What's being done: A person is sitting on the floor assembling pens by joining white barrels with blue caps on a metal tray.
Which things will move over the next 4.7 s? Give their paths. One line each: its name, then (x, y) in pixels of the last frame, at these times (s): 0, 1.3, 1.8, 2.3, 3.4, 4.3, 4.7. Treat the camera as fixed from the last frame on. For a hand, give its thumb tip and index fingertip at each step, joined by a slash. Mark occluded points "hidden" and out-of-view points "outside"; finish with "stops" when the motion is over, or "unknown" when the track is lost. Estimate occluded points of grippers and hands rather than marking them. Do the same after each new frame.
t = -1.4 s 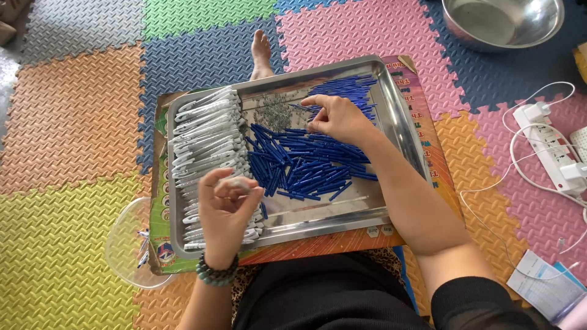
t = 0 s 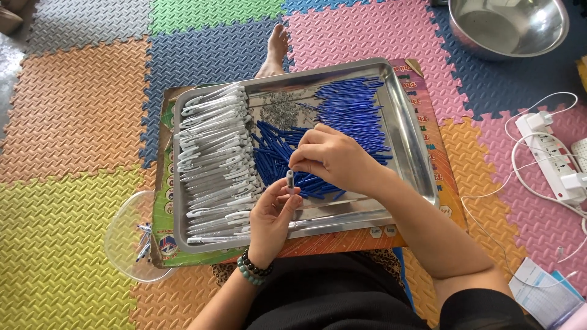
white pen barrel: (291, 183) (293, 186) (284, 184) (291, 182) (291, 185) (302, 189) (302, 189)
thin blue ink refill: hidden (338, 127) (357, 134) (320, 152) hidden hidden hidden
right hand: (294, 167)/(294, 166) (348, 123)/(347, 122) (368, 131)/(369, 129) (347, 133)/(346, 130) (363, 159)/(364, 153) (322, 168)/(323, 166) (309, 159)/(306, 152)

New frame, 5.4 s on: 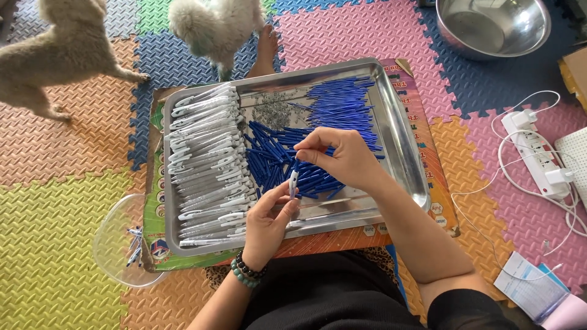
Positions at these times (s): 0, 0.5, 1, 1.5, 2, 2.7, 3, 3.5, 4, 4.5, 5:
right hand: (301, 154)/(297, 151) (302, 156)/(296, 151) (302, 153)/(294, 146) (304, 151)/(296, 145) (305, 151)/(298, 145) (305, 144)/(302, 140) (304, 145)/(301, 141) (299, 152)/(296, 144) (301, 154)/(295, 147) (298, 159)/(293, 158) (298, 161)/(297, 164)

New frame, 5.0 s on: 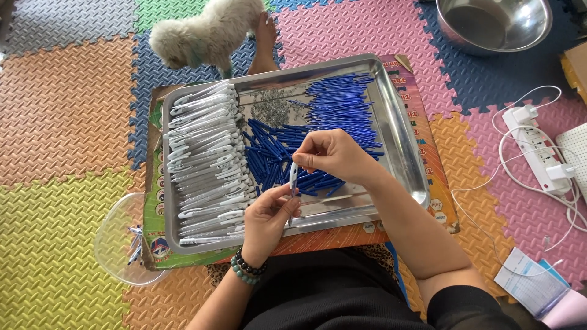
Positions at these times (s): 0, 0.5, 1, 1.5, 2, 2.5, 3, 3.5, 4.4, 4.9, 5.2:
white pen barrel: (293, 182) (293, 182) (283, 183) (90, 217) hidden hidden hidden hidden hidden hidden hidden
blue pen cap: (294, 161) (295, 163) (283, 161) (68, 200) hidden hidden hidden hidden hidden hidden hidden
white pen barrel: hidden hidden hidden hidden hidden (231, 193) (287, 182) (279, 178) (289, 177) (298, 181) (297, 182)
left hand: (297, 202)/(293, 184) (297, 201)/(294, 184) (288, 203)/(284, 185) (97, 218)/(86, 213) (193, 195)/(194, 185) (242, 184)/(244, 176) (286, 196)/(288, 185) (280, 192)/(283, 179) (283, 196)/(286, 175) (289, 199)/(294, 178) (289, 199)/(294, 178)
right hand: (298, 158)/(297, 161) (297, 158)/(298, 161) (301, 149)/(293, 138) (301, 117)/(308, 115) (298, 123)/(301, 118) (304, 138)/(302, 127) (290, 167)/(288, 162) (358, 128)/(357, 124) (338, 131)/(334, 131) (342, 124)/(334, 127) (320, 141)/(309, 131)

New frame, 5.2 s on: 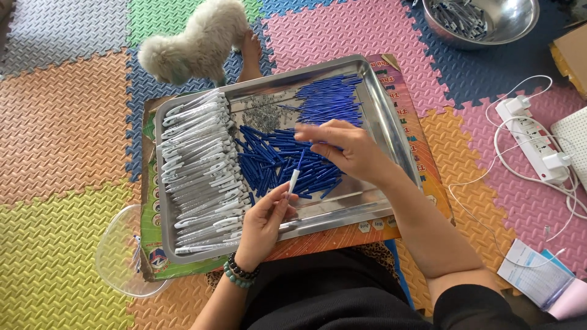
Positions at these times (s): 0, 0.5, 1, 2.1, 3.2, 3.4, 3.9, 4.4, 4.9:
white pen barrel: (292, 185) (283, 182) (290, 183) (287, 181) (285, 182) (275, 185) (90, 237) hidden hidden
blue pen cap: hidden hidden (301, 163) (293, 160) (290, 164) (276, 165) (62, 224) hidden hidden
left hand: (284, 203)/(289, 181) (278, 201)/(282, 180) (281, 202)/(286, 180) (278, 200)/(283, 180) (277, 200)/(282, 181) (270, 202)/(274, 182) (94, 239)/(79, 230) (166, 218)/(161, 206) (204, 216)/(204, 209)
right hand: (311, 144)/(299, 135) (331, 152)/(331, 148) (309, 161)/(305, 159) (298, 152)/(292, 150) (294, 161)/(288, 163) (297, 150)/(287, 146) (298, 110)/(300, 110) (294, 113)/(299, 114) (303, 143)/(299, 137)

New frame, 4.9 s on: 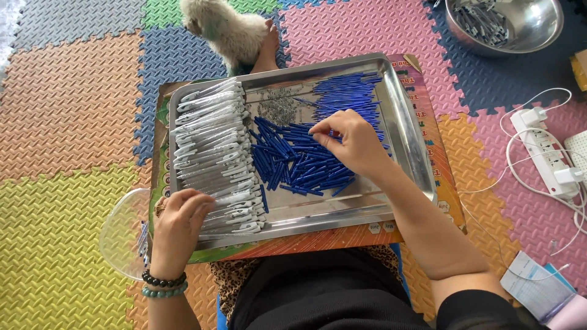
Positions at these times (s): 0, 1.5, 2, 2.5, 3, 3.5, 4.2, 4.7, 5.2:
white pen barrel: hidden (300, 187) (285, 183) (289, 179) (289, 176) (295, 176) (306, 181) (292, 177) (294, 176)
thin blue ink refill: hidden hidden hidden hidden (333, 128) (312, 148) (322, 153) hidden hidden
left hand: (210, 207)/(210, 200) (305, 199)/(297, 184) (294, 196)/(285, 177) (291, 194)/(287, 174) (290, 194)/(287, 172) (294, 197)/(293, 173) (298, 199)/(303, 176) (291, 196)/(292, 174) (291, 195)/(292, 174)
right hand: (316, 139)/(312, 133) (303, 172)/(295, 176) (360, 139)/(364, 135) (357, 136)/(361, 136) (351, 122)/(350, 124) (338, 126)/(326, 132) (331, 138)/(325, 135) (314, 160)/(318, 157) (315, 156)/(307, 154)

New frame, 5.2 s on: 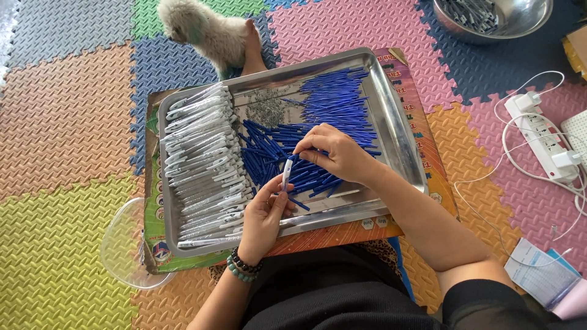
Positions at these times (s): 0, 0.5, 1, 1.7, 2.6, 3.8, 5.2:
white pen barrel: (285, 176) (285, 176) (290, 180) (295, 180) (294, 179) (295, 179) (299, 176)
blue pen cap: (293, 157) (295, 160) (300, 160) (305, 156) (301, 156) (303, 156) (309, 152)
left hand: (283, 195)/(284, 174) (283, 196)/(284, 175) (286, 199)/(288, 177) (289, 200)/(291, 177) (292, 201)/(293, 183) (293, 204)/(294, 185) (294, 207)/(297, 188)
right hand: (304, 155)/(296, 154) (305, 157)/(299, 158) (306, 156)/(298, 155) (307, 147)/(304, 139) (308, 147)/(305, 140) (308, 149)/(306, 143) (311, 143)/(314, 139)

